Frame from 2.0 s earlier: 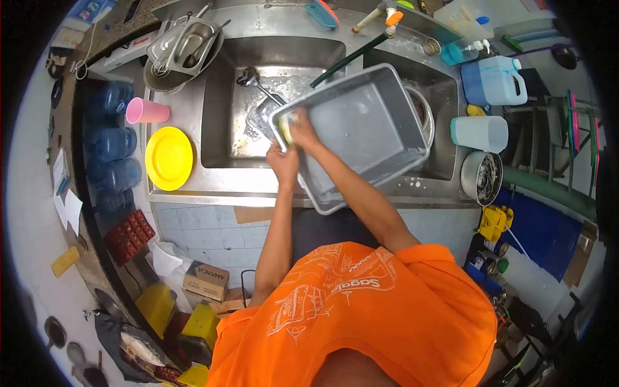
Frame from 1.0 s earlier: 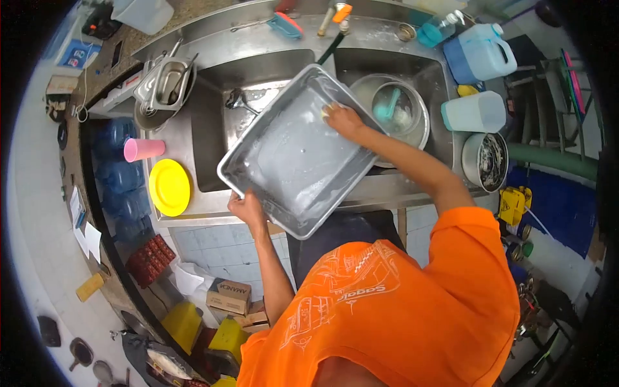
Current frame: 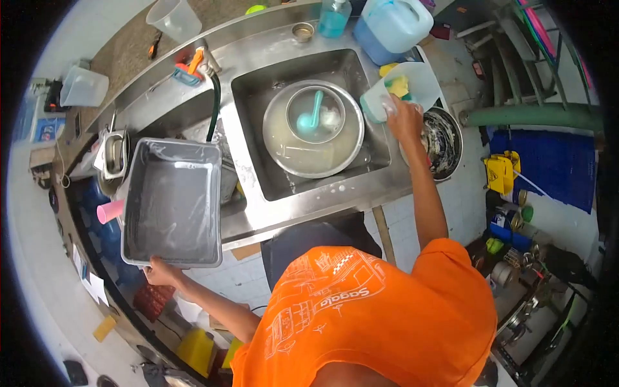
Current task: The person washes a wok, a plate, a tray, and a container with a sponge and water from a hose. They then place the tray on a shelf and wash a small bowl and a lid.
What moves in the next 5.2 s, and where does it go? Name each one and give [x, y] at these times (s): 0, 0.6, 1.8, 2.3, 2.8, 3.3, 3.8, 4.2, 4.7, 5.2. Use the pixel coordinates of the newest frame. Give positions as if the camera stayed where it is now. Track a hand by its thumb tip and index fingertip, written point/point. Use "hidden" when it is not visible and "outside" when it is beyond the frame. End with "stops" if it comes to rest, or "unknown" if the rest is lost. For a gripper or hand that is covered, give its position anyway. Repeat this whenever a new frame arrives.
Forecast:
gray plastic tray: [173, 202] [175, 201] [207, 165] [226, 155] [226, 155] [226, 155] [226, 155] [225, 167] [215, 174] [178, 176]
yellow sponge: [398, 88] [413, 100] hidden hidden hidden hidden hidden hidden hidden hidden
green hose: [216, 106] [216, 106] [216, 106] [216, 106] [216, 106] [204, 97] [198, 106] [188, 105] [195, 100] [204, 108]
orange tap handle: [195, 62] [195, 62] [205, 51] [196, 62] stops
left hand: [153, 255]/[152, 251] [151, 234]/[147, 233] [177, 201]/[172, 206] [216, 144]/[220, 142] [232, 144]/[227, 145] [200, 149]/[199, 146] [173, 151]/[167, 145] [177, 166]/[174, 161] [169, 164]/[165, 160] [154, 180]/[143, 166]
right hand: [386, 104]/[389, 92] [415, 115]/[413, 106] [199, 63]/[205, 61] [199, 145]/[198, 138] [227, 148]/[223, 148] [193, 126]/[197, 126] [189, 140]/[193, 148] [180, 135]/[183, 144] [184, 125]/[185, 131] [198, 145]/[200, 149]

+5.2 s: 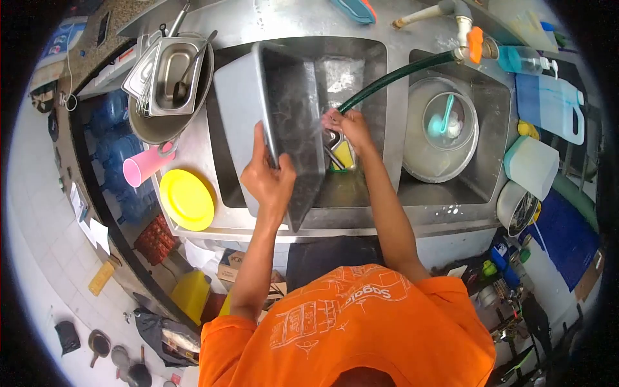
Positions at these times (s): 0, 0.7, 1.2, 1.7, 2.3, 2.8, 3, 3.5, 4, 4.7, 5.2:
gray plastic tray: [276, 131] [200, 120] [248, 109] [282, 109] [290, 141] [308, 139] [299, 141] [289, 119] [270, 130] [293, 152] [288, 141]
green hose: [395, 76] [396, 77] [397, 79] [394, 88] [378, 77] [381, 74] [370, 67] [391, 91] [387, 86] [363, 66] [373, 69]
left hand: [281, 153]/[259, 121] [242, 225]/[216, 231] [272, 222]/[246, 233] [302, 173]/[275, 170] [286, 177]/[255, 162] [298, 137]/[275, 113] [296, 148]/[270, 126] [304, 147]/[278, 127] [295, 173]/[262, 161] [266, 148]/[248, 119] [273, 119]/[256, 100]
right hand: [332, 104]/[328, 109] [343, 115]/[343, 120] [344, 114]/[343, 118] [345, 132]/[349, 135] [316, 97]/[315, 101] [313, 98]/[310, 103] [306, 84]/[305, 89] [338, 133]/[338, 137] [343, 127]/[346, 127] [302, 85]/[297, 91] [306, 98]/[304, 103]

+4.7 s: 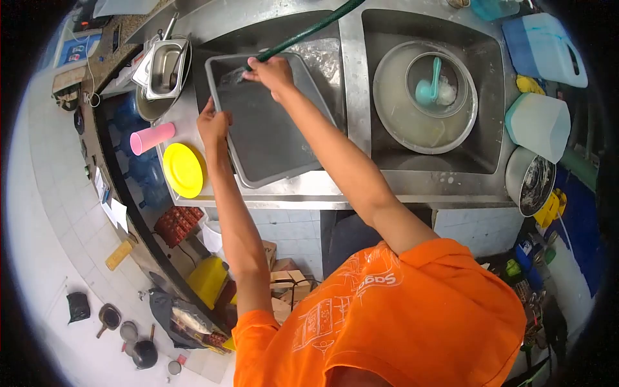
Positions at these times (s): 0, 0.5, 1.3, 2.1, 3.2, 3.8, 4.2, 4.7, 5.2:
gray plastic tray: [271, 123] [271, 114] [200, 90] [209, 91] hidden hidden hidden hidden hidden
green hose: [308, 32] [322, 34] [339, 35] stops
clear plastic container: hidden hidden hidden hidden hidden hidden hidden [495, 180] [473, 157]
left hand: [227, 111]/[216, 92] [238, 91]/[229, 78] [191, 159]/[168, 148] [122, 156]/[91, 159] [522, 204]/[521, 190] [518, 242]/[509, 238] [480, 280]/[495, 275] [455, 214]/[464, 198] [406, 182]/[414, 167]
right hand: [252, 57]/[251, 63] [260, 67]/[261, 73] outside [354, 165]/[359, 174] unknown

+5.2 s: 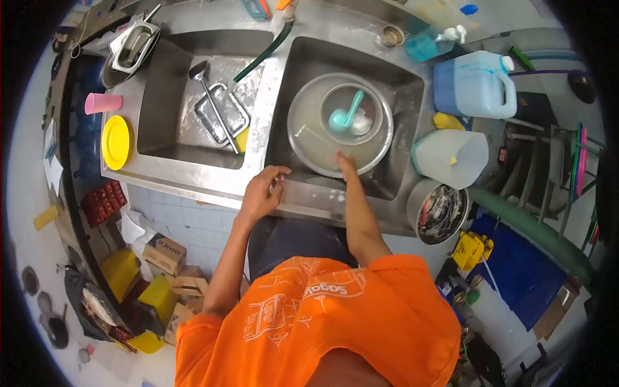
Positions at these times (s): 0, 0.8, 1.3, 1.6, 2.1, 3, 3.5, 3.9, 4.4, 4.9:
yellow sponge: [453, 161] [453, 161] [461, 155] [467, 152] [367, 136] [314, 109] [318, 102] [320, 97] [324, 90] [327, 87]
clear plastic container: [351, 169] [323, 139] [336, 141] [343, 148] [398, 144] [348, 115] [358, 109] [360, 112] [351, 111] [346, 103]
left hand: [280, 182]/[289, 169] [314, 151]/[326, 118] [323, 125]/[320, 131] [330, 147]/[322, 135] [379, 158]/[400, 113] [328, 103]/[338, 100] [350, 98]/[323, 85] [354, 101]/[311, 91] [324, 104]/[326, 96] [334, 96]/[342, 91]
right hand: [339, 148]/[344, 153] [357, 126]/[354, 134] [435, 154]/[437, 149] [468, 158]/[468, 148] [366, 142]/[358, 121] [324, 122]/[325, 103] [332, 115]/[331, 94] [335, 107]/[331, 93] [333, 105]/[327, 90] [329, 107]/[323, 89]

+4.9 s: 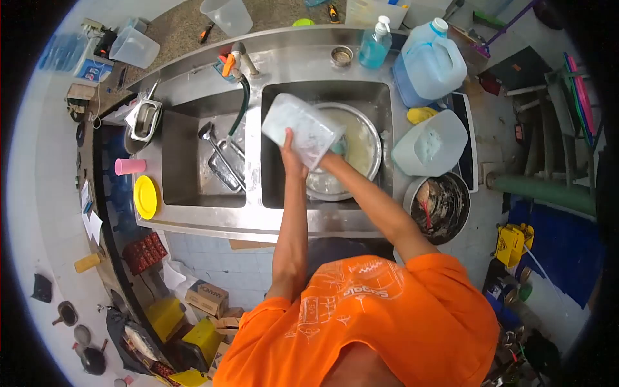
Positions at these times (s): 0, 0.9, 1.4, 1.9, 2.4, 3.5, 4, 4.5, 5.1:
yellow sponge: [285, 123] [288, 117] [284, 119] [280, 121] [331, 143] [307, 148] [320, 132] [348, 172] [395, 166]
clear plastic container: [303, 131] [317, 133] [297, 128] [308, 120] [316, 130] [313, 127] [312, 161] [213, 176] [205, 168]
left hand: [290, 128]/[301, 121] [289, 128]/[301, 119] [284, 123]/[297, 117] [300, 120]/[308, 115] [301, 130]/[288, 130] [286, 136]/[295, 145] [264, 148]/[268, 158] [201, 174]/[205, 178] [315, 156]/[307, 147]
right hand: [295, 137]/[291, 125] [300, 135]/[298, 121] [292, 145]/[290, 125] [294, 126]/[294, 114] [324, 144]/[319, 133] [306, 149]/[307, 139] [320, 131]/[315, 131] [345, 155]/[348, 151] [429, 148]/[431, 147]

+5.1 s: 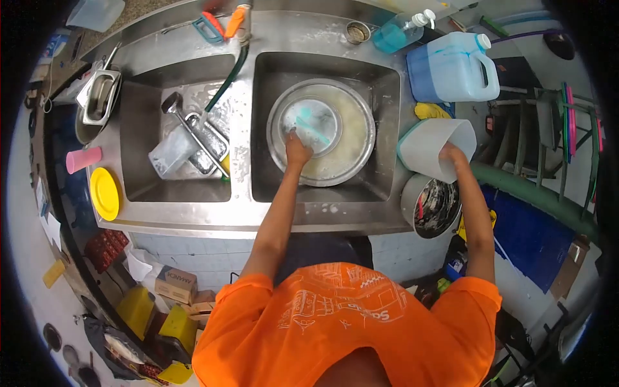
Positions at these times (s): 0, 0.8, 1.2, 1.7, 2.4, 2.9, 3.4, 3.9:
yellow sponge: [408, 165] [438, 158] [441, 153] [441, 153] hidden hidden hidden hidden
small white bowl: hidden [322, 121] [325, 122] [300, 151] [242, 156] [235, 177] [249, 203] [259, 208]
left hand: [307, 139]/[298, 127] [327, 118]/[321, 112] [311, 112]/[323, 108] [278, 135]/[305, 134] [212, 143]/[242, 131] [198, 136]/[220, 155] [216, 139]/[228, 163] [247, 155]/[257, 169]
right hand: [432, 145]/[432, 143] [432, 142]/[432, 139] [458, 143]/[454, 146] [293, 173]/[291, 159] [237, 180]/[242, 171] [248, 170]/[256, 162] [240, 198]/[245, 182] [265, 181]/[265, 179]

